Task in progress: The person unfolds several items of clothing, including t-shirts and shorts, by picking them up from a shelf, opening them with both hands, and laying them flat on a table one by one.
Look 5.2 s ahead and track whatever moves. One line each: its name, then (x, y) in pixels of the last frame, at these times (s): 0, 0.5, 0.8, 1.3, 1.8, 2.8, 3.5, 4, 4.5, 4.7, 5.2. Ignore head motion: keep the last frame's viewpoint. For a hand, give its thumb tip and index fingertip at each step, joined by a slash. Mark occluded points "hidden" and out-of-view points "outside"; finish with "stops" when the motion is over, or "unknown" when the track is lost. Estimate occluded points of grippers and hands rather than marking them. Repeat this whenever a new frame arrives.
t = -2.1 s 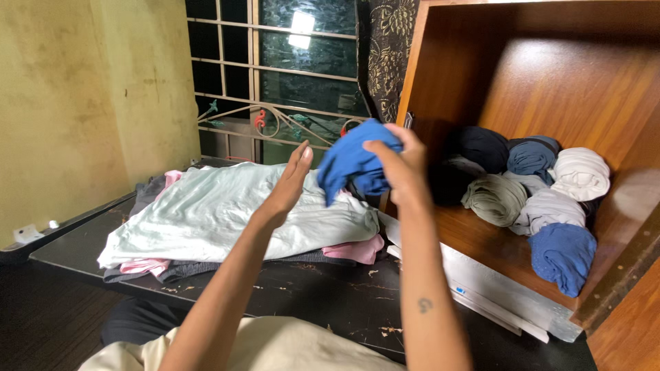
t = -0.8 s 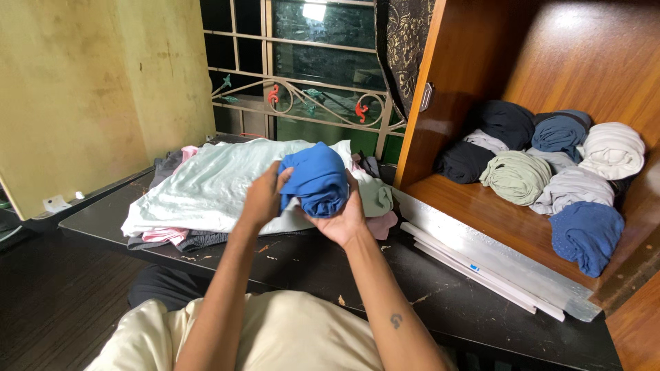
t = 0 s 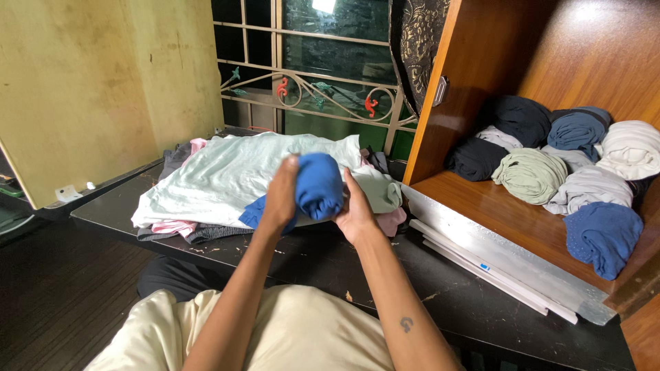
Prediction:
blue t-shirt: (317, 188) (320, 168) (300, 178) (264, 210) (288, 204) (255, 217) (274, 220) (254, 221) (248, 223) (285, 222) (295, 201)
left hand: (292, 159)/(299, 156) (294, 157)/(293, 162) (262, 151)/(244, 156) (306, 171)/(300, 163) (289, 167)/(291, 166) (300, 163)/(303, 162) (301, 176)/(285, 175) (336, 183)/(327, 161) (324, 180)/(319, 173) (312, 174)/(306, 173) (220, 146)/(222, 140)
right hand: (343, 172)/(331, 180) (349, 167)/(312, 171) (348, 171)/(340, 174) (320, 184)/(320, 187) (333, 176)/(310, 180) (341, 175)/(328, 182) (348, 179)/(356, 169) (342, 169)/(350, 154) (327, 180)/(344, 154) (342, 178)/(346, 160) (421, 168)/(425, 162)

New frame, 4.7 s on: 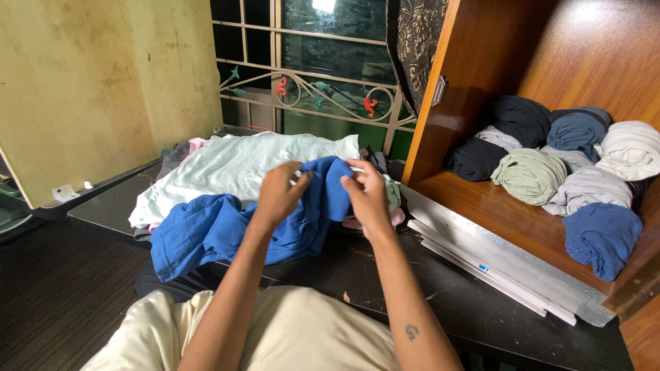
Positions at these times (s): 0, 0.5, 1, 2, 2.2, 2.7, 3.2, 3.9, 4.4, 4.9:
blue t-shirt: (284, 224) (295, 203) (293, 212) (294, 226) (294, 226) (302, 205) (298, 155) (298, 132) (294, 72) (293, 90)
left hand: (311, 176)/(305, 174) (219, 146)/(221, 141) (223, 157)/(213, 146) (272, 195)/(250, 174) (265, 206)/(255, 176) (248, 146)/(243, 145) (252, 54)/(244, 34) (230, 9)/outside outside (199, 41)/(170, 52)
right hand: (341, 179)/(346, 161) (420, 170)/(424, 163) (399, 179)/(414, 161) (356, 207)/(376, 187) (374, 209)/(382, 187) (390, 176)/(378, 194) (404, 82)/(393, 86) outside outside (387, 74)/(392, 74)

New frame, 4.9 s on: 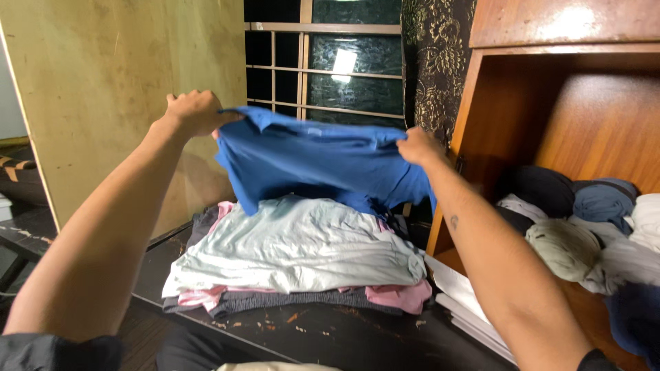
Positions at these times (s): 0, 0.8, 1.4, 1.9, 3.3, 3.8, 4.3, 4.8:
blue t-shirt: (320, 163) (304, 244) (300, 218) (294, 233) (280, 244) stops
blue shorts with red drawstring: (636, 325) (636, 325) (636, 325) (636, 325) (636, 325) (610, 278) (435, 210) (348, 242)
left hand: (240, 120)/(214, 129) (256, 237)/(239, 227) (179, 200)/(164, 197) (155, 233)/(153, 243) (298, 250)/(295, 236) (347, 246)/(344, 232) (379, 202)/(374, 191) (333, 221)/(332, 220)
right hand: (400, 141)/(404, 140) (384, 239)/(384, 234) (392, 213)/(398, 213) (393, 249)/(392, 239) (505, 240)/(532, 241) (573, 281)/(602, 255) (420, 203)/(432, 173) (344, 241)/(355, 208)

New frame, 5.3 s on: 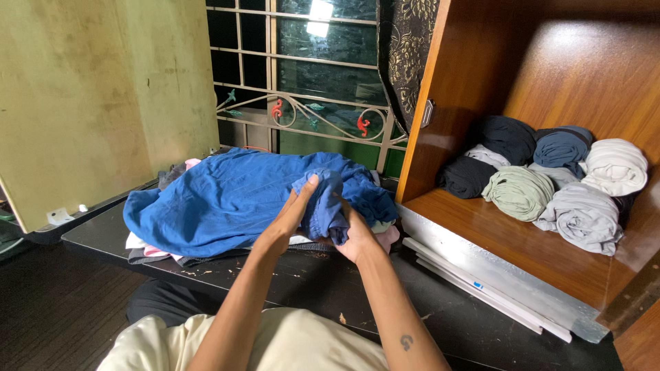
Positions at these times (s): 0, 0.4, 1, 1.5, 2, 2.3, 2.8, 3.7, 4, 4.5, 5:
blue shorts with red drawstring: (323, 206) (320, 203) (319, 195) (305, 206) (295, 225) (304, 223) (297, 215) (318, 223) (317, 238) stops
left hand: (312, 182)/(307, 183) (307, 190)/(292, 173) (298, 188)/(298, 191) (263, 185)/(247, 185) (279, 189)/(263, 174) (307, 191)/(301, 181) (294, 181)/(291, 178) (321, 215)/(312, 198) (258, 201)/(259, 183) (238, 218)/(218, 223) (279, 218)/(283, 207)
right hand: (340, 196)/(321, 200) (338, 194)/(340, 198) (352, 189)/(334, 191) (356, 191)/(348, 197) (329, 208)/(333, 205) (335, 199)/(325, 199) (320, 197)/(310, 206) (357, 192)/(359, 190) (396, 193)/(403, 184) (338, 198)/(338, 190) (312, 216)/(313, 204)

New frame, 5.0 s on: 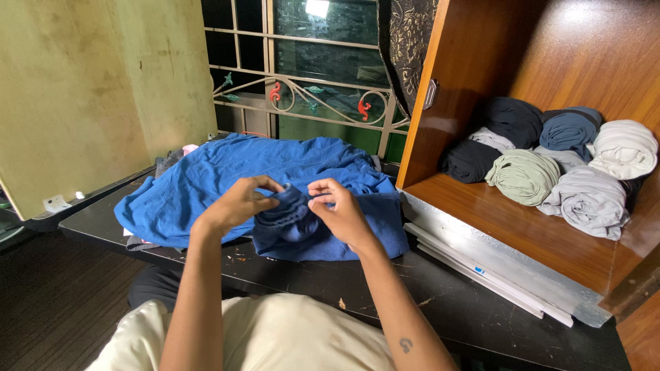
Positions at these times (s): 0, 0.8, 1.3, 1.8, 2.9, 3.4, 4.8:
blue shorts with red drawstring: (315, 227) (337, 221) (340, 226) (333, 211) (277, 130) (266, 131) (264, 171)
left hand: (278, 206)/(282, 195) (284, 166)/(277, 169) (321, 182)/(301, 183) (287, 168)/(289, 163) outside outside (185, 200)/(173, 204)
right hand: (311, 204)/(312, 192) (297, 232)/(300, 206) (315, 198)/(315, 190) (335, 179)/(335, 179) (416, 17)/(424, 19) (393, 6)/(385, 14) (352, 198)/(361, 199)

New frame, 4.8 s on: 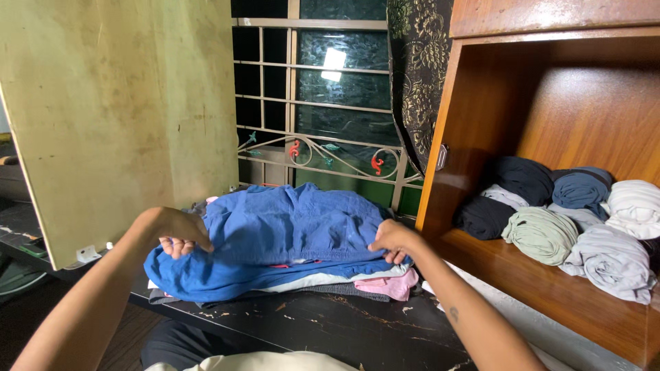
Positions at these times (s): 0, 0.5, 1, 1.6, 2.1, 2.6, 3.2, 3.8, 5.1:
light grey rolled garment: (610, 263) (610, 263) (610, 263) (610, 263) (610, 263) (603, 242) (602, 178) (428, 181) (345, 223)
left hand: (210, 247)/(199, 251) (292, 238)/(282, 223) (294, 256)/(285, 239) (291, 254)/(283, 238) (343, 240)/(343, 226) (384, 249)/(385, 236) (364, 239)/(365, 229) (338, 217)/(324, 188) (313, 213)/(311, 194)
right hand: (368, 247)/(377, 248) (325, 241)/(339, 223) (331, 245)/(342, 236) (334, 243)/(343, 235) (464, 205)/(463, 203) (585, 236)/(645, 245) (576, 182)/(654, 175) (453, 172)/(445, 169) (376, 217)/(344, 217)

